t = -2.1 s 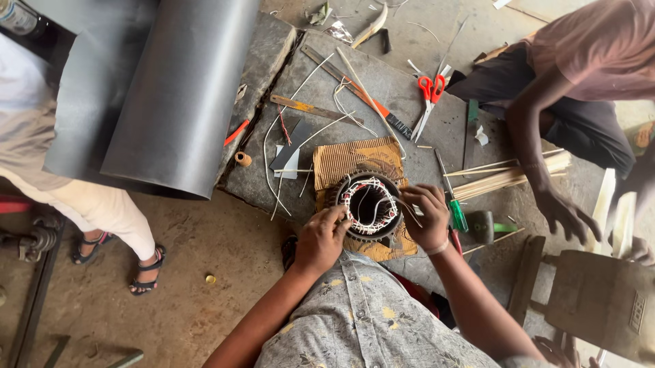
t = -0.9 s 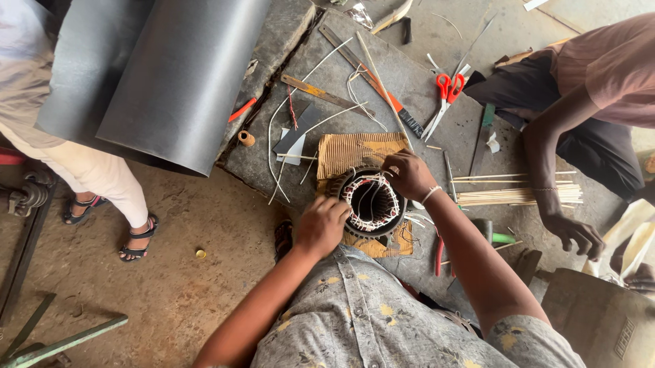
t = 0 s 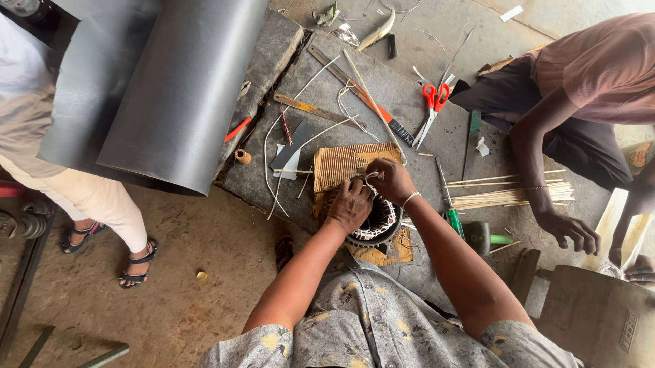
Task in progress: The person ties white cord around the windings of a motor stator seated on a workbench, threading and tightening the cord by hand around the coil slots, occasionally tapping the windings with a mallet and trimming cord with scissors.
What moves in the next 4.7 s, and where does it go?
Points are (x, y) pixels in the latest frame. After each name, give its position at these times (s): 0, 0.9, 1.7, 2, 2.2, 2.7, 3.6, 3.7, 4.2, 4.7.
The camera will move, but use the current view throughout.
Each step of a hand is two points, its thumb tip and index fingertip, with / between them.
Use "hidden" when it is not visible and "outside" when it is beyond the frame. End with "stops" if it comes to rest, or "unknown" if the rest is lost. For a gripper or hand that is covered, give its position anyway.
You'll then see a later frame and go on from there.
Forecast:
white lacing cord: (372, 184) (405, 277) (364, 217) (365, 218) (367, 219) (368, 211) stops
left hand: (366, 202)/(364, 198) outside (351, 212)/(350, 215) (349, 215)/(342, 215) (353, 212)/(350, 214) (346, 209)/(347, 205) (341, 214)/(343, 211) stops
right hand: (366, 175)/(367, 168) (359, 192)/(350, 185) (384, 227)/(368, 219) (374, 234)/(370, 221) (381, 216)/(383, 212) (384, 187)/(381, 179) (382, 193)/(372, 184) (380, 194)/(371, 186) (380, 187)/(374, 179) (381, 185)/(376, 180)

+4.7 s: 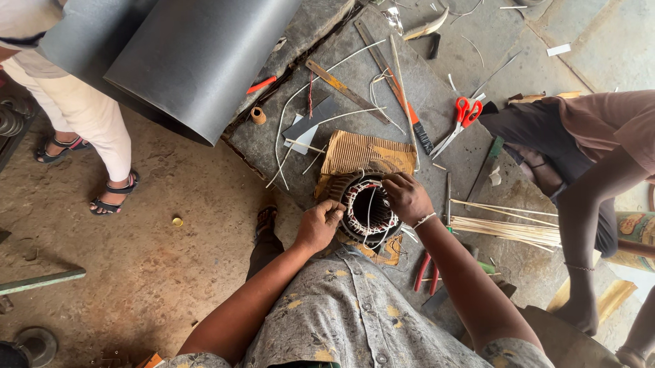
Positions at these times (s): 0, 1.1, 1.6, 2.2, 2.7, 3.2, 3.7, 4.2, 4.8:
white lacing cord: (369, 210) (374, 210) (391, 270) (367, 217) (388, 219) (394, 217) (383, 237) (373, 223) (374, 213)
left hand: (342, 211)/(343, 208) (374, 272)/(367, 273) outside (346, 199)/(343, 206) (380, 197)/(378, 202) (417, 169)/(419, 153) (429, 176)/(433, 158) (348, 229)/(344, 219) (342, 212)/(338, 207)
right hand: (387, 191)/(383, 184) (378, 190)/(383, 186) (364, 208)/(359, 199) (363, 239)/(358, 231) (392, 220)/(396, 212) (410, 240)/(415, 239) (408, 263)/(413, 263) (367, 232)/(370, 231) (370, 220)/(372, 218)

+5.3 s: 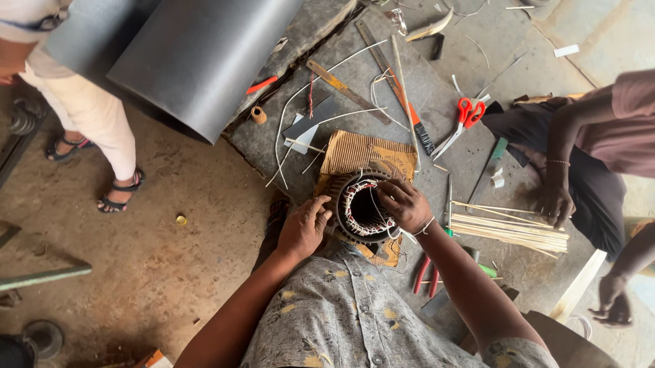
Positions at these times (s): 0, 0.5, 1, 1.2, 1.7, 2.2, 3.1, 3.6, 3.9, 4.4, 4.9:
white lacing cord: (379, 209) (378, 206) (379, 210) (379, 209) (377, 192) (378, 211) (380, 212) (389, 215) (381, 211) (383, 208) (371, 202)
left hand: (330, 212)/(327, 198) (328, 218)/(324, 201) (348, 208)/(345, 204) (358, 204)/(354, 202) (361, 210)/(352, 212) (442, 332)/(443, 328) (371, 183)/(366, 178) (370, 191)/(361, 194) (342, 173)/(343, 164) (361, 164)/(360, 162) (333, 182)/(333, 178)
right hand: (383, 203)/(378, 190) (384, 182)/(380, 180) (378, 175)/(378, 175) (378, 175)/(379, 177) (368, 172)/(370, 168) (368, 170)/(366, 171) (403, 194)/(405, 187) (413, 196)/(416, 187) (405, 190)/(404, 180) (402, 184)/(407, 182) (380, 193)/(378, 186)

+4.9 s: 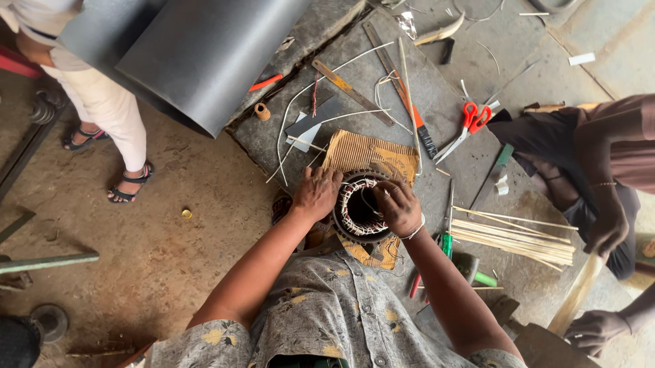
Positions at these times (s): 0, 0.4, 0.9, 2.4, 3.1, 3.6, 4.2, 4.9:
white lacing cord: (368, 202) (352, 186) (352, 184) (354, 188) (371, 204) (349, 222) (353, 222) (348, 217)
left hand: (332, 182)/(332, 177) (335, 181)/(334, 179) (339, 177)/(336, 180) (337, 185)/(340, 174) (331, 184)/(340, 182) (337, 177)/(341, 178) (356, 197)/(353, 194) (348, 186)/(341, 183)
right hand: (377, 193)/(375, 187) (370, 208)/(362, 193) (371, 203)/(363, 192) (369, 201)/(370, 198) (414, 274)/(412, 282) (383, 321)/(385, 324) (359, 276)/(355, 286) (353, 232)/(353, 246)

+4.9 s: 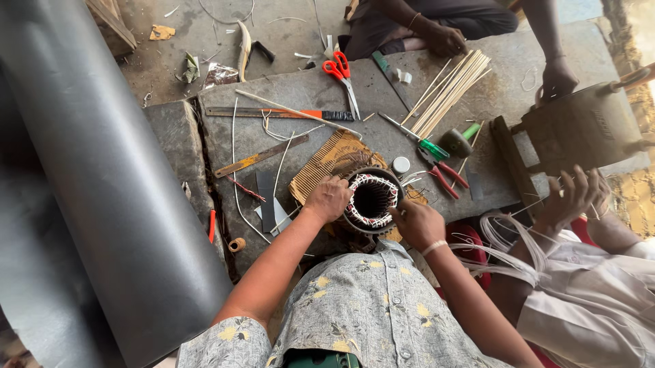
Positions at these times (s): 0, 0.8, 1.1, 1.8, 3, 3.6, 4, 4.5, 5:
motor stator with laced windings: (372, 200) (372, 201) (372, 201) (353, 201) (358, 202) (358, 199) stops
white lacing cord: (387, 211) (391, 214) (367, 221) (367, 221) (367, 221) (367, 221) (364, 232) (354, 225) (356, 218)
torn corrugated cardboard piece: (348, 184) (348, 184) (348, 184) (322, 198) (334, 201) stops
small white-capped cylinder: (401, 165) (401, 165) (401, 165) (326, 159) stops
left hand: (347, 194)/(341, 198) (347, 188)/(351, 181) (357, 173)/(357, 161) (325, 212)/(315, 206) (320, 187)/(312, 182) (357, 237)/(362, 233) (357, 221)/(355, 220) (356, 212)/(353, 211) (357, 213)/(355, 209)
right hand: (390, 211)/(400, 216) (416, 205)/(412, 206) (408, 194)/(395, 198) (361, 152)/(363, 149) (396, 184)/(391, 178) (426, 250)/(426, 241) (406, 252)/(407, 242) (357, 220)/(358, 214) (358, 219)/(361, 214)

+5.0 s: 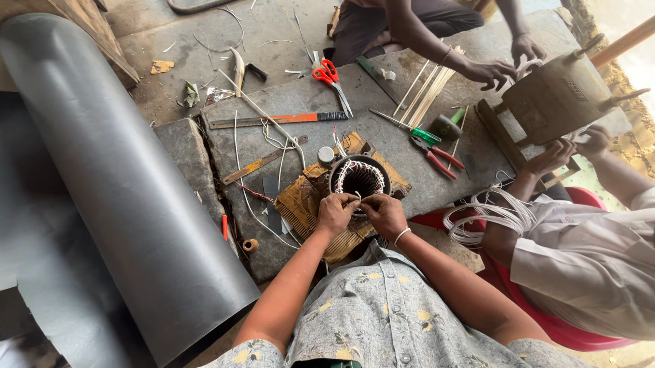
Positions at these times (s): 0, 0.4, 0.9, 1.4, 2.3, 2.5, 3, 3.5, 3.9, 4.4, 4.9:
white lacing cord: (358, 201) (360, 210) (357, 215) (354, 216) (352, 222) (352, 222) (366, 223) (364, 214) (363, 221) (360, 221) (362, 215)
left hand: (358, 201)/(357, 198) (357, 207)/(356, 206) (347, 245)/(357, 232) (343, 252)/(353, 240) (350, 207)/(349, 214) (353, 210)/(351, 215) (363, 218)/(371, 215) (361, 204)/(368, 194) (358, 218)/(351, 218) stops
right hand: (360, 205)/(363, 201) (365, 218)/(365, 217) (368, 215)/(369, 212) (356, 221)/(357, 217) (424, 254)/(427, 247) (423, 278)/(427, 272) (379, 234)/(387, 219) (365, 224)/(372, 215) (365, 228)/(367, 227) (364, 228)/(364, 223) (376, 223)/(364, 213)

